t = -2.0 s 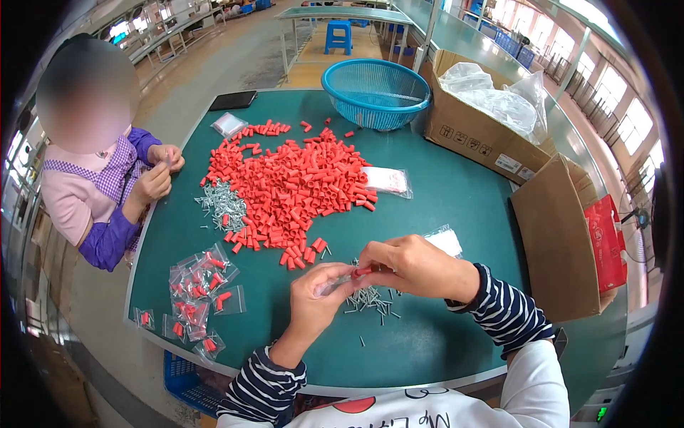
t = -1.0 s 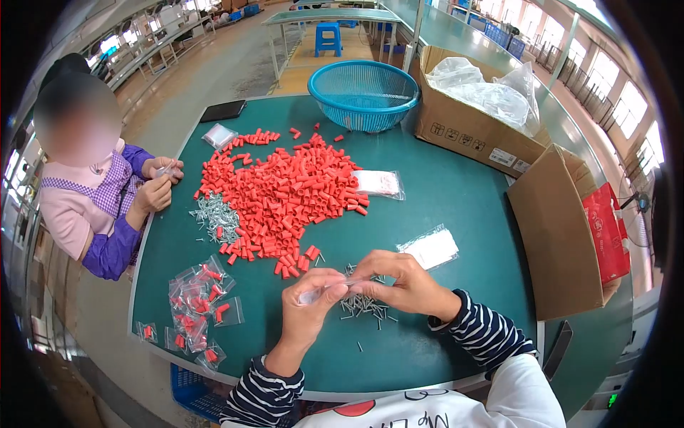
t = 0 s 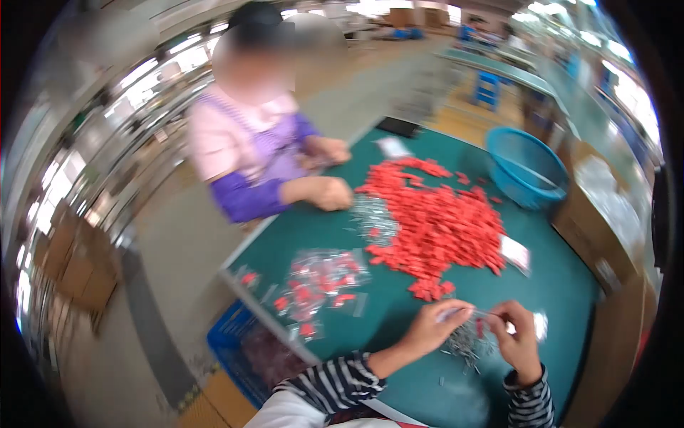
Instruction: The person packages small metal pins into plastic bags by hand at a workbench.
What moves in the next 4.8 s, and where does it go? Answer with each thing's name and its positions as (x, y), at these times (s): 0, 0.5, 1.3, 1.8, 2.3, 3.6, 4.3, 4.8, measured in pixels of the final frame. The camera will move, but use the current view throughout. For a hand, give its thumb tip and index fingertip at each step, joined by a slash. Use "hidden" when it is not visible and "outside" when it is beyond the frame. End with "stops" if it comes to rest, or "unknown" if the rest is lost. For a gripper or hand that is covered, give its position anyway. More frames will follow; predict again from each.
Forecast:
small clear zip bag: (482, 324) (461, 308) (340, 238) stops
bunch of empty clear bags: (447, 315) (436, 306) (446, 322) (444, 317) (443, 320) (441, 316) (443, 321) (442, 324)
left hand: (468, 313)/(471, 310) (452, 296)/(466, 287) (469, 317)/(475, 309) (467, 312)/(472, 297) (467, 320)/(473, 311) (465, 325)/(461, 318) (465, 331)/(470, 316) (461, 330)/(468, 320)
right hand: (490, 321)/(492, 321) (464, 316)/(473, 303) (481, 315)/(482, 320) (496, 305)/(497, 308) (482, 318)/(485, 320) (508, 322)/(509, 314) (497, 332)/(493, 330) (491, 334)/(496, 329)

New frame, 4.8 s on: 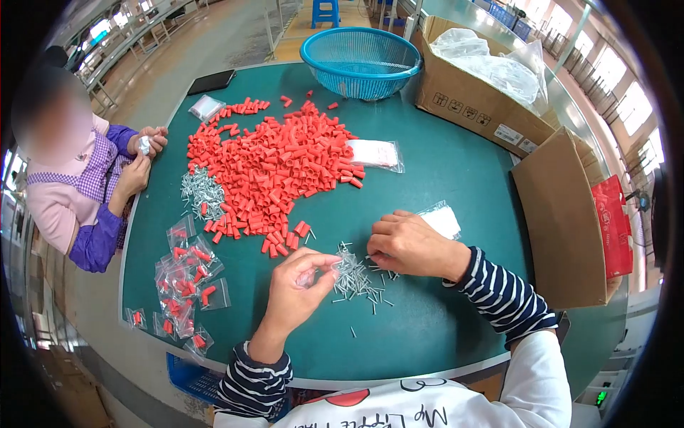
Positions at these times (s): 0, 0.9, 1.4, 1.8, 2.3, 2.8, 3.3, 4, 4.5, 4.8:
small clear zip bag: (342, 263) (340, 266) (340, 264) (340, 259) (341, 262) (341, 259) (348, 264) (342, 264) (360, 269) (299, 231)
bunch of empty clear bags: (307, 278) (305, 277) (301, 276) (299, 274) (304, 276) (300, 275) (309, 289) (294, 282) (313, 281) (307, 292)
pinch of red plastic caps: hidden hidden (356, 177) (365, 200) (353, 256) (343, 261) hidden hidden hidden hidden
pinch of metal pins: (372, 258) (344, 265) hidden hidden hidden hidden hidden hidden hidden hidden
left hand: (336, 275)/(338, 261) (335, 275)/(337, 259) (336, 276)/(339, 263) (332, 270)/(331, 253) (337, 272)/(339, 256) (335, 272)/(340, 255) (344, 277)/(342, 262) (333, 276)/(323, 257) (341, 273)/(339, 270) (310, 250)/(314, 252)
right hand: (381, 262)/(384, 254) (358, 269)/(349, 256) (366, 187)/(362, 174) (364, 206)/(365, 199) (358, 264)/(353, 253) (359, 260)/(353, 242) (361, 272)/(361, 264) (361, 271)/(361, 266) (353, 273)/(352, 269) (285, 253)/(277, 239)

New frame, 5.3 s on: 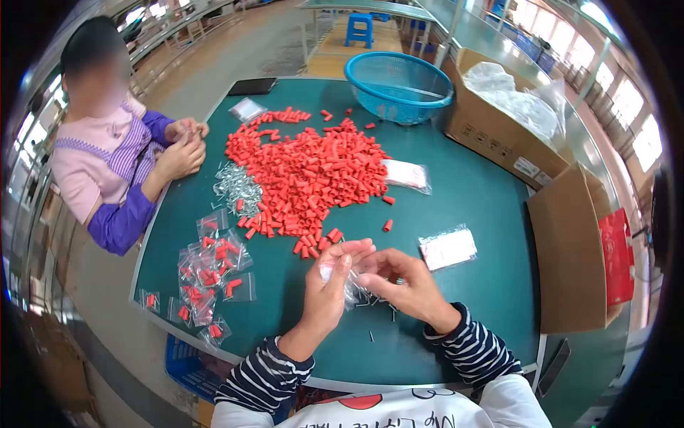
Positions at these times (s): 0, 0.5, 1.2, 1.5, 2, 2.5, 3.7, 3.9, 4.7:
small clear zip bag: (355, 280) (380, 247) (383, 276) (383, 279) (375, 286) (373, 276) (385, 283) (390, 288) (389, 290)
bunch of empty clear bags: (336, 280) (339, 278) (344, 281) (344, 281) (342, 282) (340, 283) (353, 289) stops
pinch of metal pins: hidden hidden hidden hidden hidden (419, 280) (415, 282) (401, 288) hidden
left hand: (347, 256)/(357, 244) (344, 248)/(360, 244) (376, 276)/(377, 267) (373, 274)/(374, 269) (382, 285)/(366, 279) (366, 277)/(366, 265) (383, 293)/(381, 258) (383, 297)/(385, 259) (385, 300)/(386, 262)
right hand: (364, 277)/(364, 270) (399, 247)/(394, 248) (391, 276)/(387, 271) (390, 279)/(386, 273) (382, 290)/(380, 269) (438, 255)/(436, 248) (421, 287)/(420, 280) (404, 292)/(403, 281) (407, 292)/(407, 283)

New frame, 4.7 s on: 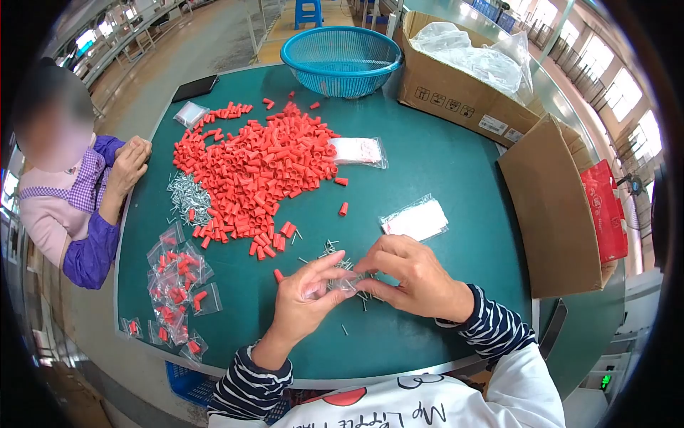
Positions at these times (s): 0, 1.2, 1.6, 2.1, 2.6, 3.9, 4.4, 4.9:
small clear zip bag: (348, 284) (331, 262) (332, 265) (332, 273) (327, 271) (347, 263) (349, 264) (344, 259)
bunch of empty clear bags: (313, 291) (294, 277) (297, 281) (304, 287) (299, 288) (298, 284) (303, 284) (301, 265)
pinch of red plastic caps: hidden (333, 223) (331, 262) (326, 275) hidden hidden hidden hidden
left hand: (348, 293)/(341, 252) (330, 275)/(311, 239) (333, 277)/(314, 243) (338, 282)/(320, 248) (334, 279)/(318, 245) (328, 272)/(326, 265) (330, 274)/(326, 265) (318, 256)/(320, 246)
right hand: (368, 284)/(364, 274) (342, 230)/(331, 221) (344, 269)/(331, 261) (339, 276)/(333, 268) (361, 272)/(336, 268) (356, 267)/(356, 261) (348, 267)/(352, 262) (343, 247)/(348, 245)

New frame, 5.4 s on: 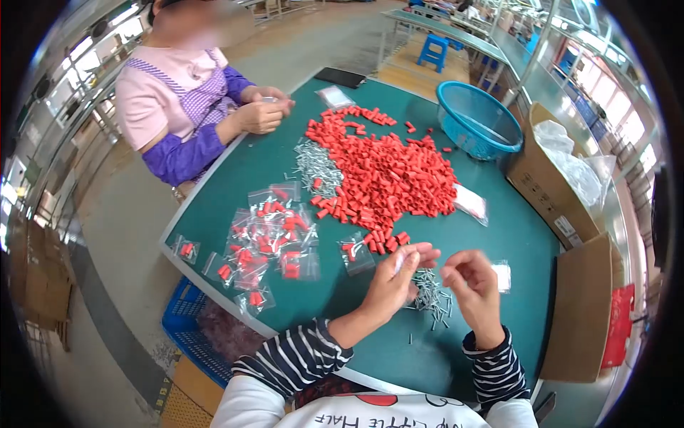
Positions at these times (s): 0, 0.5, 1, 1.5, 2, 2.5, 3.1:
small clear zip bag: hidden hidden (438, 281) (442, 294) (444, 293) (450, 309) (448, 302)
bunch of empty clear bags: (400, 263) (425, 293) (421, 290) (412, 278) (409, 286) (420, 293) (422, 295)
left hand: (417, 251)/(428, 245) (440, 275)/(451, 268) (434, 264)/(444, 266) (440, 284)/(440, 275) (436, 294)/(436, 286) (445, 295)/(447, 290) (449, 308)/(444, 299)
right hand: (443, 273)/(446, 261) (439, 287)/(441, 280) (448, 284)/(445, 281) (453, 286)/(450, 283) (461, 296)/(463, 278) (460, 299)/(457, 298) (452, 307)/(452, 300)

